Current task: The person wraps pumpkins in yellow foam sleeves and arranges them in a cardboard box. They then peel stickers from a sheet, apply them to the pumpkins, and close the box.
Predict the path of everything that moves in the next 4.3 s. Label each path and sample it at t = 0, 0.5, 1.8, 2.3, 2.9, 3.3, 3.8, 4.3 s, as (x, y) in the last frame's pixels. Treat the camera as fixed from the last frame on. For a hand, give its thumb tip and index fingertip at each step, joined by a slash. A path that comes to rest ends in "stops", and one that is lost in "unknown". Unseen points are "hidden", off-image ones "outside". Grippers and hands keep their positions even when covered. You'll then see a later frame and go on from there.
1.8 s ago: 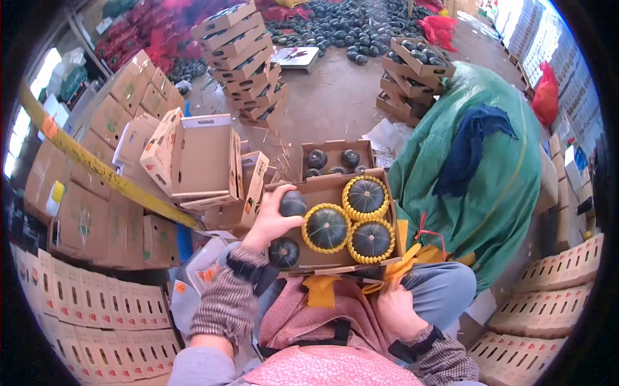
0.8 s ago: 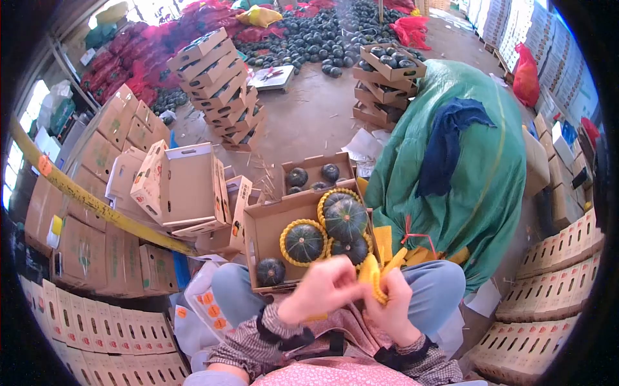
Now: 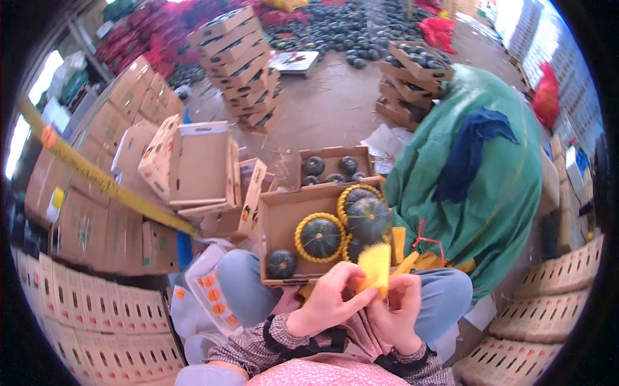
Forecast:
dark green pumpkin: (368, 219) (368, 219) (368, 219) (367, 228) (363, 254) (375, 243) (369, 245) (366, 245)
yellow foam net sleeve: (373, 269) (382, 266) (350, 302) (366, 230) (360, 252) (372, 245) (367, 245) (362, 245)
left hand: (370, 292)/(362, 277) (373, 291)/(370, 271) (330, 276)/(329, 279) (347, 211)/(351, 211) (342, 236)/(343, 236) (351, 222)/(349, 224) (361, 268)/(368, 225) (335, 276)/(356, 236)
right hand: (371, 293)/(390, 283) (384, 285)/(401, 263) (385, 307)/(366, 306) (382, 205)/(385, 209) (381, 234)/(382, 234) (403, 221)/(403, 227) (393, 245)/(384, 226) (351, 272)/(390, 213)

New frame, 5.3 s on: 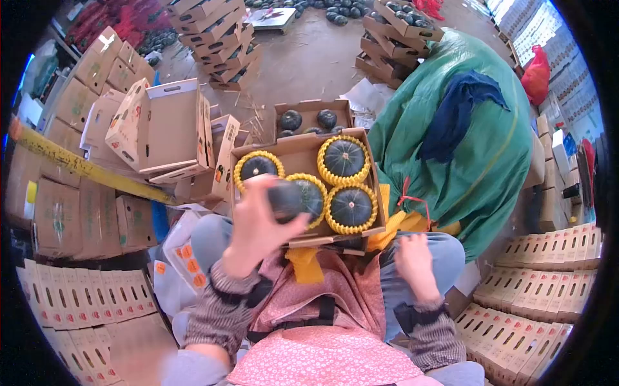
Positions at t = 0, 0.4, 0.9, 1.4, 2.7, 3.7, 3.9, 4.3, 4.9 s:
small dark green pumpkin: (283, 199) (333, 188) (333, 188) (333, 188) (333, 188) (324, 196) (306, 191) (305, 192) (258, 210)
yellow foam net sleeve: hidden (389, 229) (427, 236) (396, 268) (376, 272) (325, 193) (308, 190) (305, 193) (256, 211)
left hand: (301, 215)/(275, 181) (314, 225)/(308, 184) (311, 226)/(305, 222) (401, 274)/(393, 274) (363, 274)/(366, 263) (296, 177)/(297, 176) (280, 170)/(282, 172) (295, 193)/(298, 171) (236, 233)/(224, 224)
right hand: (399, 248)/(400, 241) (382, 246)/(383, 247) (429, 254)/(435, 249) (399, 286)/(409, 283) (362, 265)/(367, 234) (344, 170)/(345, 175) (326, 165)/(328, 170) (324, 184)/(312, 167) (253, 230)/(232, 191)

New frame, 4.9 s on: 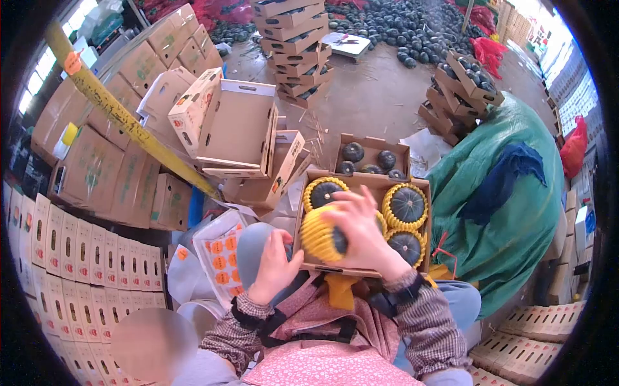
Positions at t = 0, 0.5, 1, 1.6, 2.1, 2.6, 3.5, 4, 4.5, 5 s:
small dark green pumpkin: (327, 234) (316, 246) stops
yellow foam net sleeve: (323, 234) (315, 246) stops
yellow foam net sleeve: hidden (432, 282) (416, 294) (431, 301) (407, 287) (383, 201) (369, 195) stops
yellow foam net sleeve: hidden hidden hidden hidden hidden hidden (349, 293) (348, 340) (452, 296) (432, 292)
left hand: (297, 249)/(287, 239) (300, 236)/(298, 215) (366, 235)/(365, 201) (424, 324)/(428, 316) (393, 273)/(398, 275) (361, 229)/(352, 225) (355, 263)/(351, 261) (354, 261)/(353, 258) (424, 290)/(415, 269) (412, 301)/(425, 281)
right hand: (327, 253)/(324, 215) (334, 252)/(312, 232) (421, 303)/(423, 297) (417, 327)/(426, 306) (425, 288)/(426, 281) (393, 218)/(401, 186) (359, 309)/(360, 309) (360, 355)/(360, 345) (433, 310)/(439, 305) (418, 298)/(419, 296)

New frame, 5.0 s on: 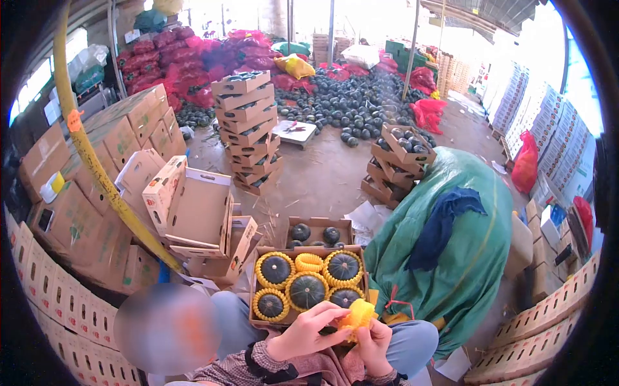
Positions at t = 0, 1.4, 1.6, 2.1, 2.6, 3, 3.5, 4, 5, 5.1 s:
yellow foam net sleeve: (356, 317) (305, 323) (306, 316) (301, 317) (298, 315) (308, 312) stops
white sheet of orange stickers: (192, 321) (192, 321) (192, 321) (190, 326) (174, 314) (197, 261) (297, 317) (314, 309) (268, 330) (268, 331)
orange sticker: hidden hidden hidden hidden hidden hidden (251, 311) (286, 309) (290, 324) (289, 326)
orange sticker: hidden hidden hidden hidden hidden hidden (283, 329) (307, 326) (266, 335) (266, 336)
orange sticker: hidden hidden hidden hidden hidden hidden (265, 284) (314, 291) (306, 336) (306, 338)
orange sticker: hidden hidden hidden hidden hidden hidden (315, 343) (326, 337) (246, 340) (245, 341)
left hand: (344, 329)/(349, 312) (231, 302)/(214, 282) (182, 324)/(172, 316) (207, 338)/(205, 341) (177, 328)/(172, 323) (206, 310)/(198, 303) (255, 297)/(253, 266) (299, 296)/(301, 281) (289, 306)/(286, 309) (290, 308)/(288, 312)
right hand: (353, 329)/(354, 327) (316, 328)/(304, 317) (312, 319)/(304, 311) (303, 318)/(298, 312) (295, 318)/(292, 307) (236, 303)/(248, 284) (332, 322)/(336, 315) (317, 304)/(324, 269) (294, 320)/(302, 299) (293, 321)/(301, 299)

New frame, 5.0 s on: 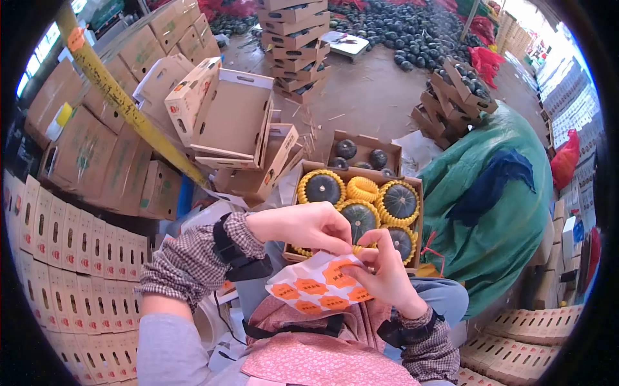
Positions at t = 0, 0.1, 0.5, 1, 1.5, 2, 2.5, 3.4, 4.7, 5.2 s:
white sheet of orange stickers: (318, 286) (317, 286) (323, 284) (319, 291) (325, 286) (352, 278) (357, 280) (341, 296) (378, 260) (368, 270)
orange sticker: (340, 273) (339, 275) (337, 276) (360, 223) stops
orange sticker: (310, 287) (309, 287) (311, 283) (303, 282) (314, 279) (357, 271) (355, 282) (397, 241) hidden (396, 242)
orange sticker: (360, 293) (358, 295) (356, 299) (353, 297) (361, 297) hidden hidden (367, 318) (406, 300) (413, 291)
orange sticker: (284, 291) (282, 293) (292, 284) (278, 288) (286, 282) (319, 279) (329, 287) (300, 290) (362, 233) (348, 240)
left hand: (348, 252)/(341, 254) (348, 254)/(342, 257) (350, 255)/(347, 264) (342, 262)/(341, 259) (357, 259)/(355, 255) (345, 278)/(361, 262) (380, 264)/(374, 273) (349, 283)/(342, 277) (334, 264)/(330, 240) (322, 249)/(331, 251)
right hand: (347, 269)/(363, 243) (345, 270)/(361, 243) (352, 278)/(344, 268) (367, 218)/(386, 208) (353, 275)/(365, 230) (370, 282)/(387, 267) (370, 284)/(375, 282) (398, 239)/(418, 230) (408, 299)/(416, 281) (423, 290)/(423, 281)

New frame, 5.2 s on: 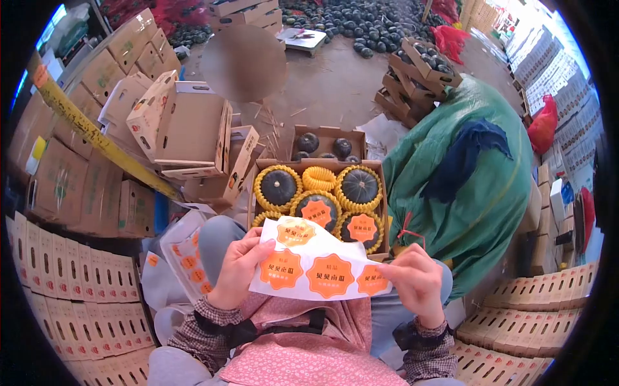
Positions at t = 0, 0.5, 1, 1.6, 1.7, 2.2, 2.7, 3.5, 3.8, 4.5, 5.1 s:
white sheet of orange stickers: (321, 261) (317, 253) (303, 258) (299, 226) (296, 235) (297, 237) (176, 202) (193, 261) (196, 264) (192, 254) (192, 254)
orange sticker: (372, 279) (366, 219) (360, 182) (359, 182) (359, 182) (359, 182) (359, 182) (359, 182) (359, 182) hidden hidden
orange sticker: (295, 232) (291, 223) (291, 236) (277, 219) (272, 237) (267, 222) (282, 191) (269, 180) (265, 178) (253, 172) hidden
printed cardboard box lid: (192, 126) (192, 126) (192, 126) (192, 126) (192, 126) (192, 126) (192, 126) (192, 126) (192, 126) (194, 124) (268, 99)
left hand: (272, 243)/(283, 245) (272, 237)/(284, 238) (270, 249)/(280, 250) (265, 249)/(276, 237) (262, 248)/(268, 230) (265, 236)/(280, 232) (151, 222)/(157, 213) (191, 273)/(190, 270) (200, 279)/(196, 277) (180, 160)/(181, 155) (164, 111)/(197, 110)
right hand: (387, 276)/(382, 267) (382, 285)/(383, 282) (360, 181)/(381, 167) (284, 259)/(280, 239) (286, 263)/(279, 247) (286, 255)/(273, 245) (292, 183)/(301, 157) (271, 170)/(285, 160) (259, 177)/(271, 177) (302, 187)/(306, 158) (392, 192)/(393, 153)

